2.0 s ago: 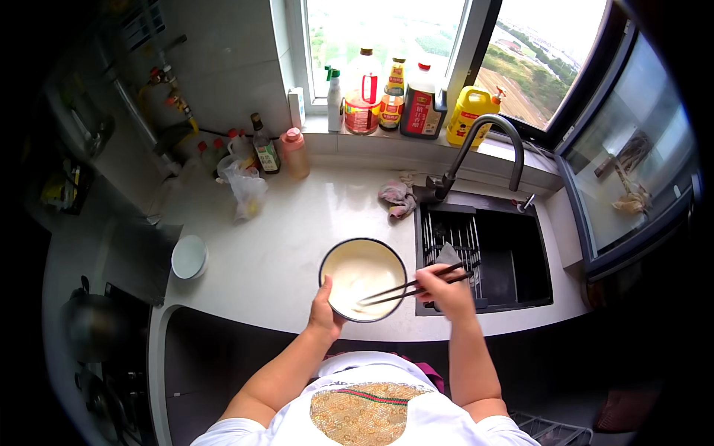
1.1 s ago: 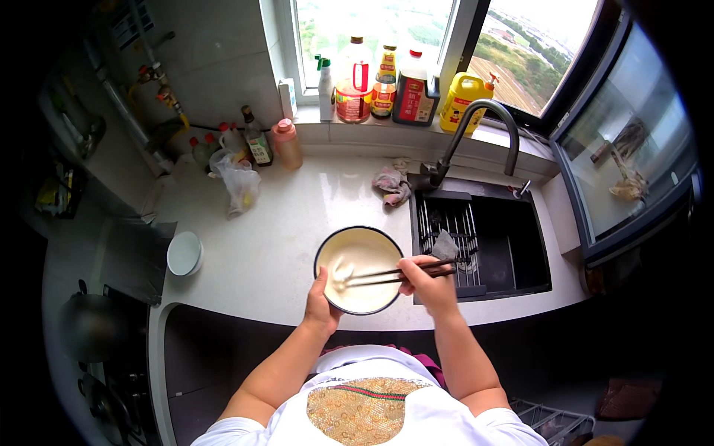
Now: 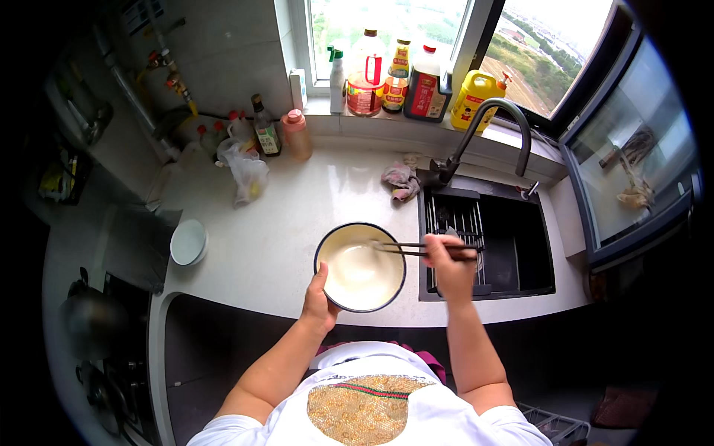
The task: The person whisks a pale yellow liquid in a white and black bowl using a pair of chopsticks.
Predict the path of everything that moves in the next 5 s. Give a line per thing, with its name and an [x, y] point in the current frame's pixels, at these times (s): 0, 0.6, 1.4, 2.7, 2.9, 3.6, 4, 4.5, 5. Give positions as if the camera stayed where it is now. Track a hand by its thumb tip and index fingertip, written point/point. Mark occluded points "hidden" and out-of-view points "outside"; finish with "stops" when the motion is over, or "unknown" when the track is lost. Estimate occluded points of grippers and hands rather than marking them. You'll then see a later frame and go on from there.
pair of dark chopsticks: [424, 250] [428, 250] [421, 273] [424, 265] [409, 265] [403, 273] [425, 263] [404, 267] [428, 250]
right hand: [427, 239]/[424, 244] [435, 239]/[433, 243] [423, 259]/[424, 264] [430, 248]/[430, 252] [410, 253]/[408, 258] [412, 256]/[412, 263] [431, 243]/[430, 251] [404, 256]/[402, 261] [432, 237]/[430, 242]

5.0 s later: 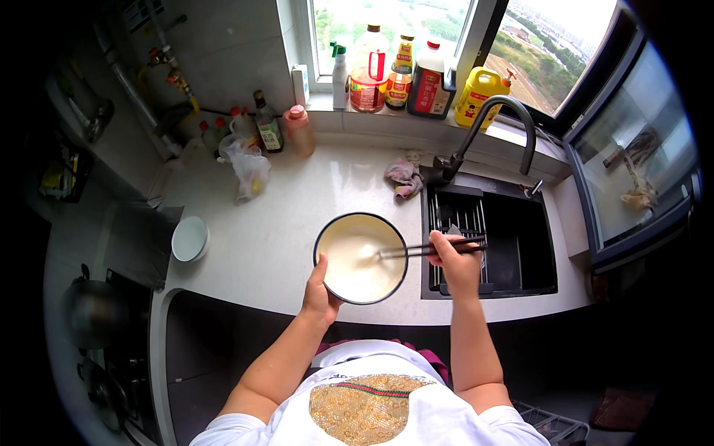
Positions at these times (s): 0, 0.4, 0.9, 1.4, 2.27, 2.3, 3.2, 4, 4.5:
white bowl with black rim: [360, 259] [369, 262] [353, 248] [362, 253] [364, 259] [366, 259] [359, 254] [358, 252] [348, 247]
pair of dark chopsticks: [431, 249] [414, 251] [408, 261] [399, 263] [424, 239] [416, 242] [433, 230] [434, 224] [420, 261]
left hand: [323, 253]/[343, 252] [327, 254]/[348, 254] [313, 246]/[334, 243] [322, 251]/[343, 247] [324, 253]/[344, 252] [325, 253]/[346, 252] [322, 250]/[338, 251] [318, 246]/[335, 248] [311, 247]/[327, 247]
right hand: [435, 235]/[433, 240] [414, 245]/[413, 247] [403, 256]/[407, 251] [397, 256]/[399, 250] [421, 232]/[423, 233] [415, 235]/[418, 235] [432, 220]/[434, 222] [434, 214]/[436, 217] [422, 243]/[424, 250]

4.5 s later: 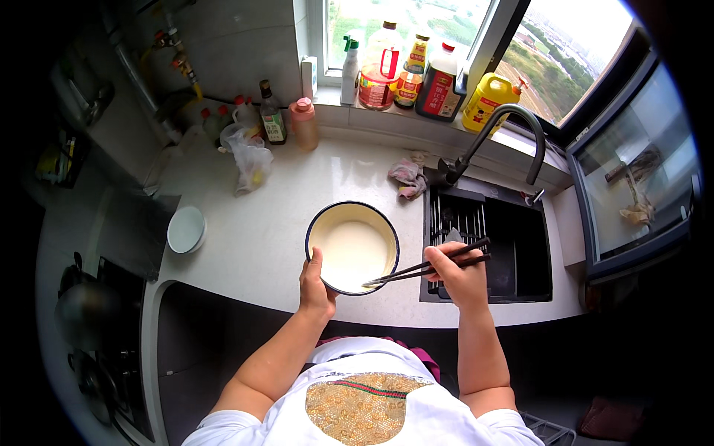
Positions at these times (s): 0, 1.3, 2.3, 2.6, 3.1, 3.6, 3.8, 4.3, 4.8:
white bowl with black rim: [353, 248] [378, 267] [385, 268] [383, 268] [369, 262] [372, 263] [375, 262] [368, 263] [380, 270]
pair of dark chopsticks: [427, 266] [446, 259] [427, 268] [423, 266] [447, 257] [422, 271] [437, 252] [436, 268] [428, 263]
left hand: [315, 246]/[330, 245] [340, 258]/[360, 260] [342, 257]/[365, 258] [340, 256]/[362, 256] [329, 254]/[350, 253] [331, 254]/[353, 252] [334, 253]/[354, 252] [327, 252]/[350, 252] [339, 259]/[359, 259]
right hand: [430, 249]/[431, 255] [445, 248]/[446, 252] [432, 257]/[431, 257] [427, 256]/[426, 255] [452, 241]/[450, 248] [426, 256]/[423, 259] [440, 245]/[437, 246] [442, 249]/[441, 255] [432, 255]/[431, 259]

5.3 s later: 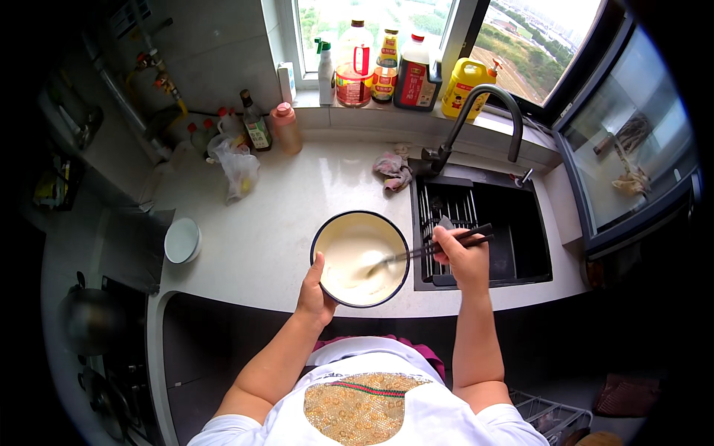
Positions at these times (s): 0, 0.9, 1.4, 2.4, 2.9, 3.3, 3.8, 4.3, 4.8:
white bowl with black rim: [359, 259] [356, 256] [362, 257] [362, 254] [342, 248] [349, 250] [351, 246] [343, 242] [353, 253]
pair of dark chopsticks: [435, 248] [413, 263] [417, 242] [410, 249] [423, 242] [418, 233] [391, 253] [412, 256] [414, 250]
left hand: [319, 252]/[341, 249] [315, 250]/[338, 247] [321, 251]/[343, 251] [322, 251]/[342, 247] [303, 247]/[326, 244] [310, 247]/[331, 245] [309, 243]/[332, 239] [300, 241]/[323, 235] [308, 250]/[333, 242]
right hand: [438, 232]/[436, 237] [421, 243]/[420, 248] [417, 233]/[416, 237] [408, 241]/[407, 242] [431, 224]/[429, 232] [420, 221]/[418, 225] [384, 257]/[389, 252] [409, 255]/[414, 252] [414, 247]/[416, 245]

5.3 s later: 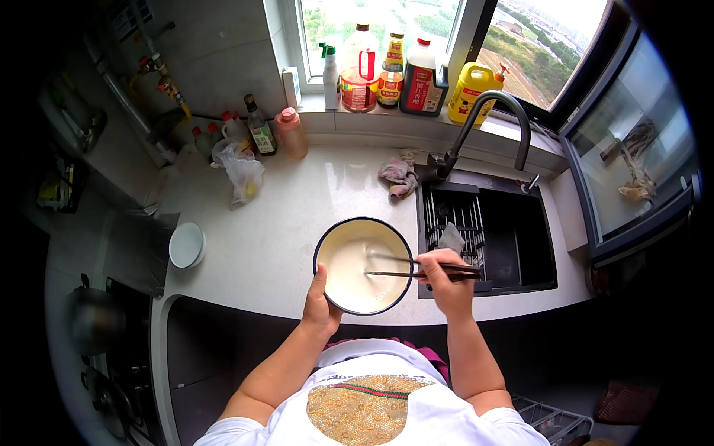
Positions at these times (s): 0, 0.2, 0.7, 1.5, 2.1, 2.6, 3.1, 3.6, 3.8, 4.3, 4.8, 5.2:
pair of dark chopsticks: [422, 269] [429, 276] [425, 270] [417, 270] [436, 262] [431, 254] [437, 254] [446, 253] [454, 252] [445, 261] [436, 253] [453, 247]
right hand: [425, 259]/[425, 262] [435, 254]/[433, 262] [417, 257]/[419, 259] [418, 252]/[417, 259] [438, 241]/[438, 248] [440, 237]/[437, 242] [441, 236]/[442, 242] [449, 235]/[449, 242] [457, 233]/[456, 240] [447, 241]/[448, 246] [443, 235]/[441, 241] [459, 228]/[457, 235]

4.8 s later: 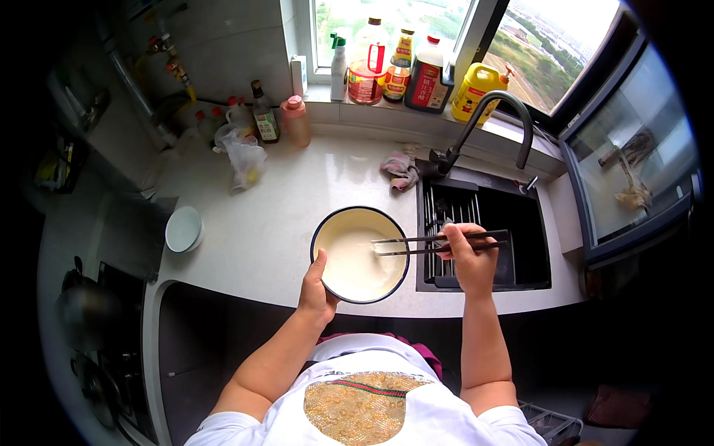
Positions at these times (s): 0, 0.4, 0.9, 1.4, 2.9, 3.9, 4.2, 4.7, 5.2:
pair of dark chopsticks: [441, 243] [457, 238] [451, 235] [442, 239] [417, 248] [428, 244] [441, 240] [428, 241] [405, 250]
right hand: [448, 226]/[446, 232] [464, 220]/[461, 227] [460, 217]/[458, 224] [454, 219]/[450, 224] [429, 228]/[425, 231] [440, 228]/[437, 233] [452, 226]/[449, 230] [431, 233]/[431, 234] [411, 236]/[410, 240]

